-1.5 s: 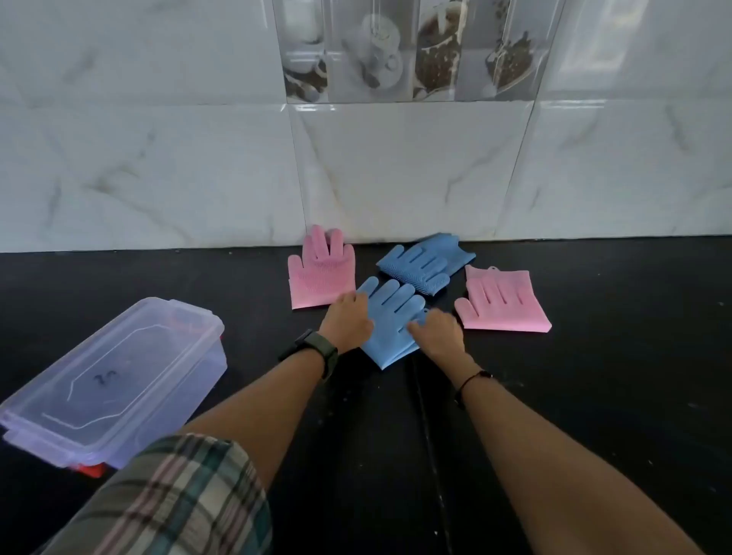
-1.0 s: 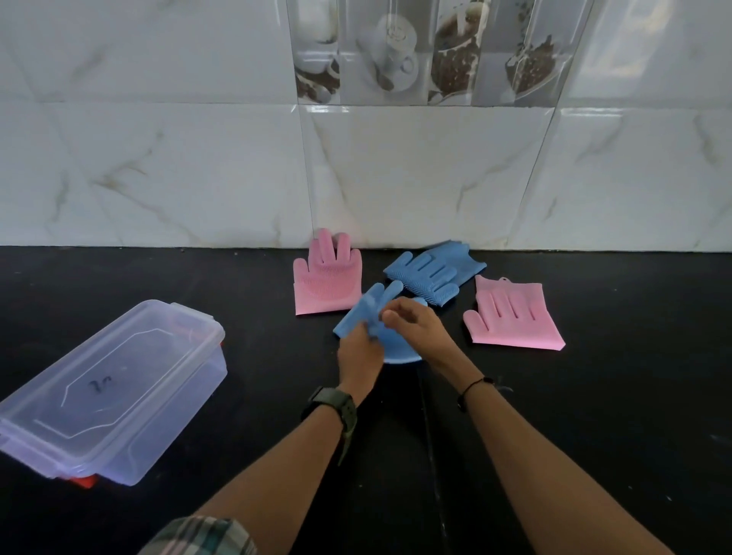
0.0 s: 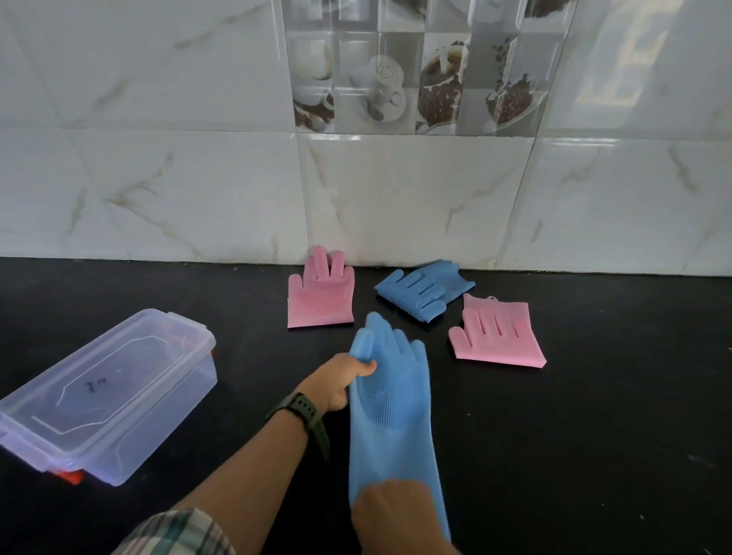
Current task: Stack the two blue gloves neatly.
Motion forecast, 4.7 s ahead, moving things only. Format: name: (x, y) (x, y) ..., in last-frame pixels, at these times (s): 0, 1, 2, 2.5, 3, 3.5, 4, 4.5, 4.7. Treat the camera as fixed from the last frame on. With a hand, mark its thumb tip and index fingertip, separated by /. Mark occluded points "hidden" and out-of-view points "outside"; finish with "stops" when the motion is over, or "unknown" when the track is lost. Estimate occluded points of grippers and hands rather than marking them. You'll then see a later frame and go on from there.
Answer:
blue rubber glove: (392, 418) (387, 394) (364, 436) (364, 436) (364, 436) (364, 436) (364, 436) hidden hidden
blue rubber glove: (424, 289) (424, 285) (420, 331) (369, 378) (387, 382) (379, 383) (382, 397) (381, 420) (382, 423)
left hand: (377, 368)/(381, 368) (387, 377)/(388, 349) (375, 296)/(380, 290) unknown
right hand: (369, 501)/(371, 494) (423, 307)/(429, 306) (429, 286)/(427, 261) (397, 367)/(393, 346) (422, 333)/(426, 351) (413, 363)/(415, 365) (400, 394)/(411, 385) (419, 455)/(420, 415) (429, 453)/(418, 436)

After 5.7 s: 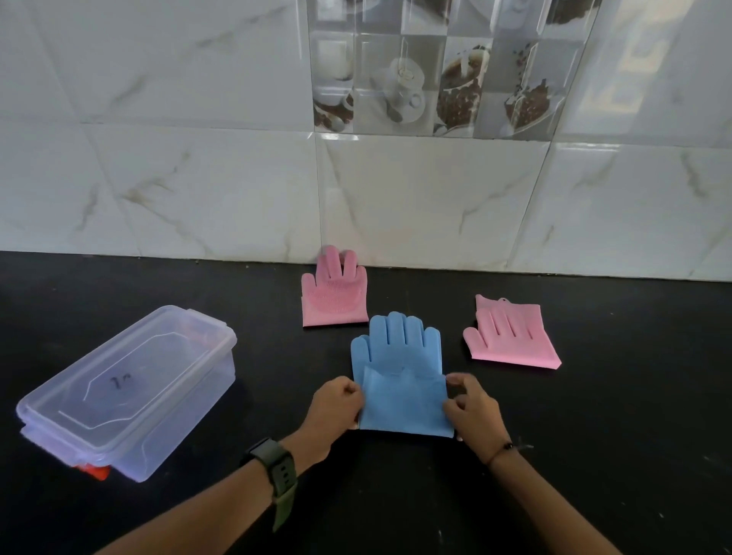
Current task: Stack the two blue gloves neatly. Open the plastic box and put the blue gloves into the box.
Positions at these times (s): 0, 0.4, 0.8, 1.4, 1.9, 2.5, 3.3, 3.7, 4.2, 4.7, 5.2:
blue rubber glove: (403, 403) (407, 389) (399, 371) (393, 308) (398, 322) (403, 353) (408, 358) stops
clear plastic box: (146, 414) (146, 414) (146, 414) (146, 414) (146, 414) (146, 414) (178, 396) (188, 396) (191, 398) (280, 390) (277, 392)
clear plastic lid: (127, 380) (127, 380) (127, 380) (127, 380) (127, 380) (127, 380) (143, 366) (160, 364) (171, 362) (273, 357) (319, 419)
left hand: (361, 393)/(365, 394) (357, 419)/(403, 401) (372, 375)/(385, 370) (377, 312)/(369, 325) (375, 326)/(345, 323) (378, 356)/(362, 358) (52, 455)/(51, 454) (64, 416)/(53, 424) (72, 400)/(71, 413) (192, 357)/(181, 374) (221, 459)/(210, 438)
right hand: (444, 399)/(441, 381) (437, 379)/(434, 380) (442, 425)/(418, 381) (429, 311)/(438, 308) (424, 312)/(437, 316) (416, 322)/(428, 339) (194, 320)/(202, 319) (227, 337)/(233, 320) (237, 338)/(248, 328) (337, 355)/(348, 340) (402, 412)/(409, 409)

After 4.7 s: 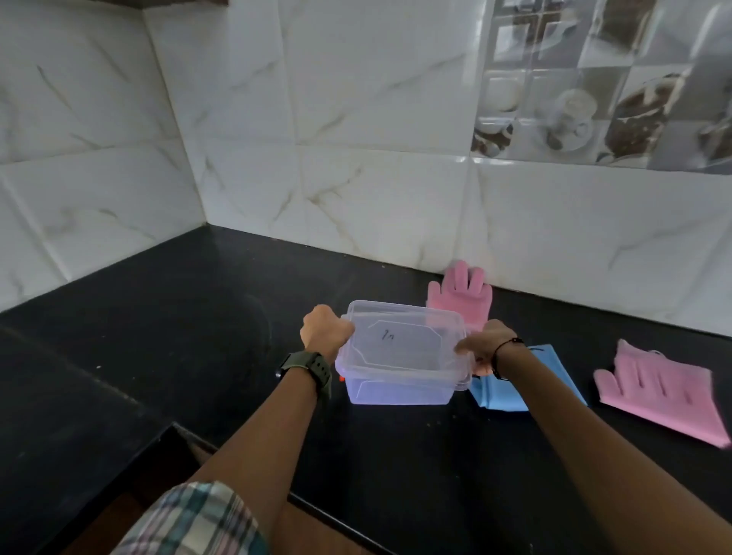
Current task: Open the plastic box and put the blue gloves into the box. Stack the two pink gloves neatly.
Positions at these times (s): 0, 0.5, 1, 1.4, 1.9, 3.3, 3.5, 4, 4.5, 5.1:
blue rubber glove: (538, 375) (538, 375) (538, 375) (538, 375) (534, 374) (403, 316) (394, 346) (403, 360) stops
clear plastic lid: (403, 340) (439, 391) (404, 471) (385, 458) (386, 447) stops
left hand: (344, 323)/(337, 332) (359, 399)/(357, 380) (296, 509)/(330, 484) (310, 471)/(321, 458) (555, 392)/(506, 380) (374, 303)/(374, 304) (369, 329)/(366, 329) (381, 329)/(380, 325) (592, 358)/(597, 363) (620, 379)/(615, 382)
right hand: (456, 354)/(468, 345) (514, 416)/(524, 410) (485, 508)/(462, 457) (465, 472)/(445, 441) (550, 360)/(569, 372) (420, 319)/(411, 310) (411, 355)/(417, 346) (422, 354)/(428, 344) (661, 360)/(664, 372) (709, 407)/(714, 408)

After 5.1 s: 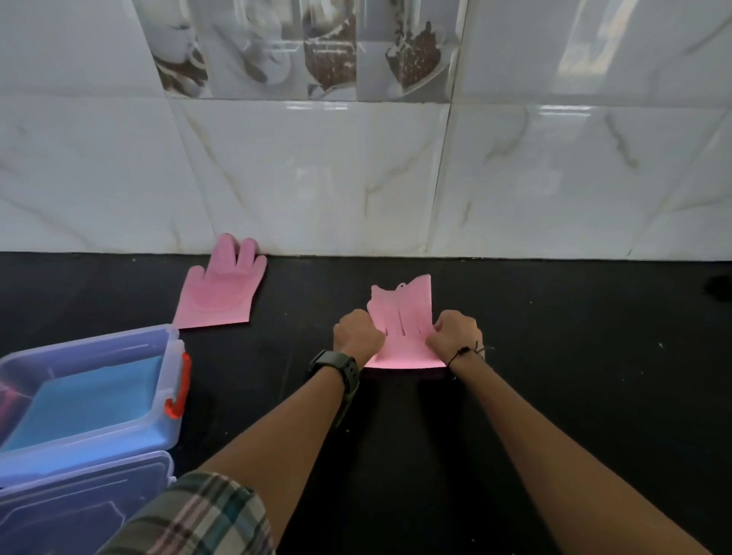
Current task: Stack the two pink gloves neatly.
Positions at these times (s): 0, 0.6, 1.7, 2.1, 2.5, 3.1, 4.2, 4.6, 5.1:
pink rubber glove: (404, 330) (395, 383) (300, 416) (288, 359) (288, 359) (288, 359) (288, 359) hidden hidden
pink rubber glove: (222, 287) (222, 287) (222, 287) (214, 283) (258, 310) (348, 330) (347, 379) (341, 399) (343, 405)
left hand: (372, 331)/(371, 334) (346, 211)/(356, 200) (293, 344)/(290, 323) (249, 364)/(253, 361) (243, 328)/(276, 326) (335, 303)/(332, 274) (305, 377)/(303, 343) (299, 412)/(307, 416) (290, 438)/(310, 417)
right hand: (440, 334)/(437, 337) (454, 213)/(457, 215) (332, 324)/(332, 326) (225, 315)/(224, 308) (278, 322)/(278, 326) (367, 313)/(344, 324) (361, 373)/(379, 359) (365, 442)/(389, 392) (392, 455)/(396, 408)

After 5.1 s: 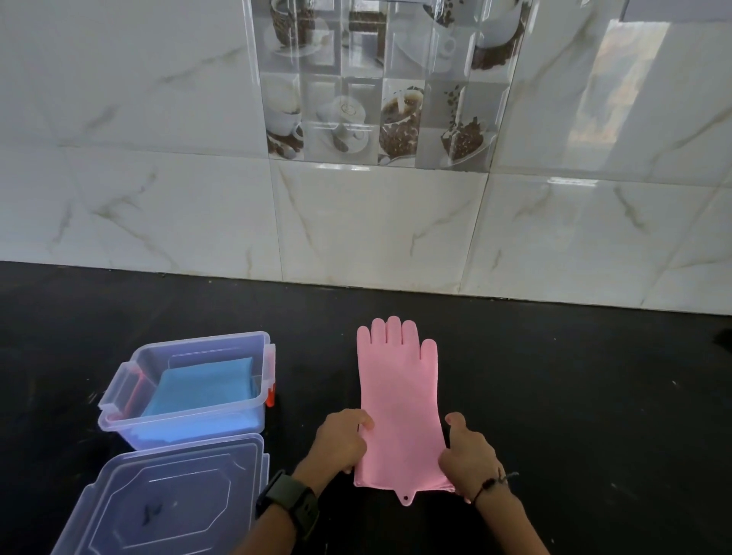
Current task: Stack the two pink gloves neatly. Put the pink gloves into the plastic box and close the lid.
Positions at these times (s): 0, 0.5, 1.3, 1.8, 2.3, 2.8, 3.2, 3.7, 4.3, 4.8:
pink rubber glove: hidden hidden (404, 377) (402, 373) (413, 371) (408, 359) (405, 362) (212, 319) (192, 367) (196, 384)
pink rubber glove: (399, 410) (401, 408) (395, 337) (396, 336) (401, 347) hidden hidden hidden hidden hidden
left hand: (357, 433)/(370, 419) (414, 364)/(406, 363) (361, 376)/(360, 356) (363, 389)/(385, 360) (376, 380)/(379, 377) (381, 352)/(364, 354) (391, 367)/(379, 366) (179, 326)/(186, 325) (163, 370)/(172, 363) (167, 366)/(190, 356)
right hand: (444, 454)/(444, 417) (455, 488)/(427, 456) (448, 377)/(435, 344) (432, 388)/(413, 380) (445, 403)/(439, 377) (433, 355)/(450, 370) (415, 363)/(430, 364) (236, 316)/(253, 312) (226, 350)/(243, 349) (216, 365)/(220, 344)

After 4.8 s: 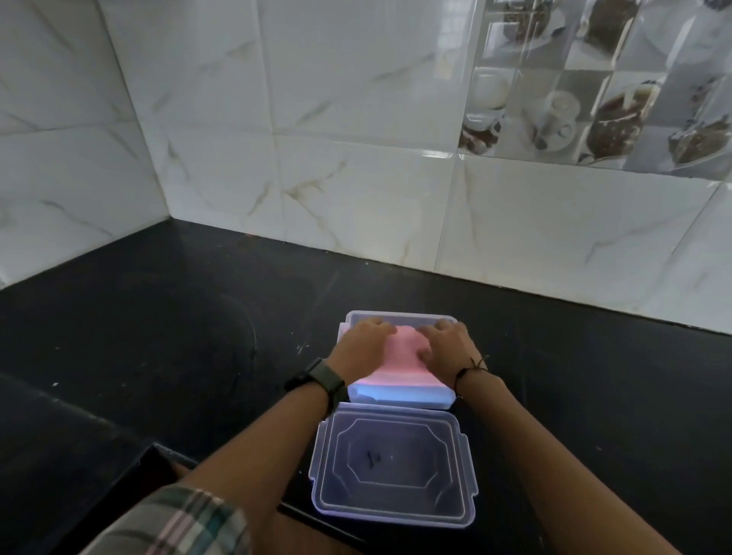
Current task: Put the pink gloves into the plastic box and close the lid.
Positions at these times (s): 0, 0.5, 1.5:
clear plastic lid: (392, 463) (394, 461) (412, 327)
left hand: (376, 336)/(390, 330) (296, 467)/(329, 453) (356, 310)/(352, 327)
right hand: (421, 344)/(418, 325) (496, 506)/(462, 479) (471, 308)/(471, 318)

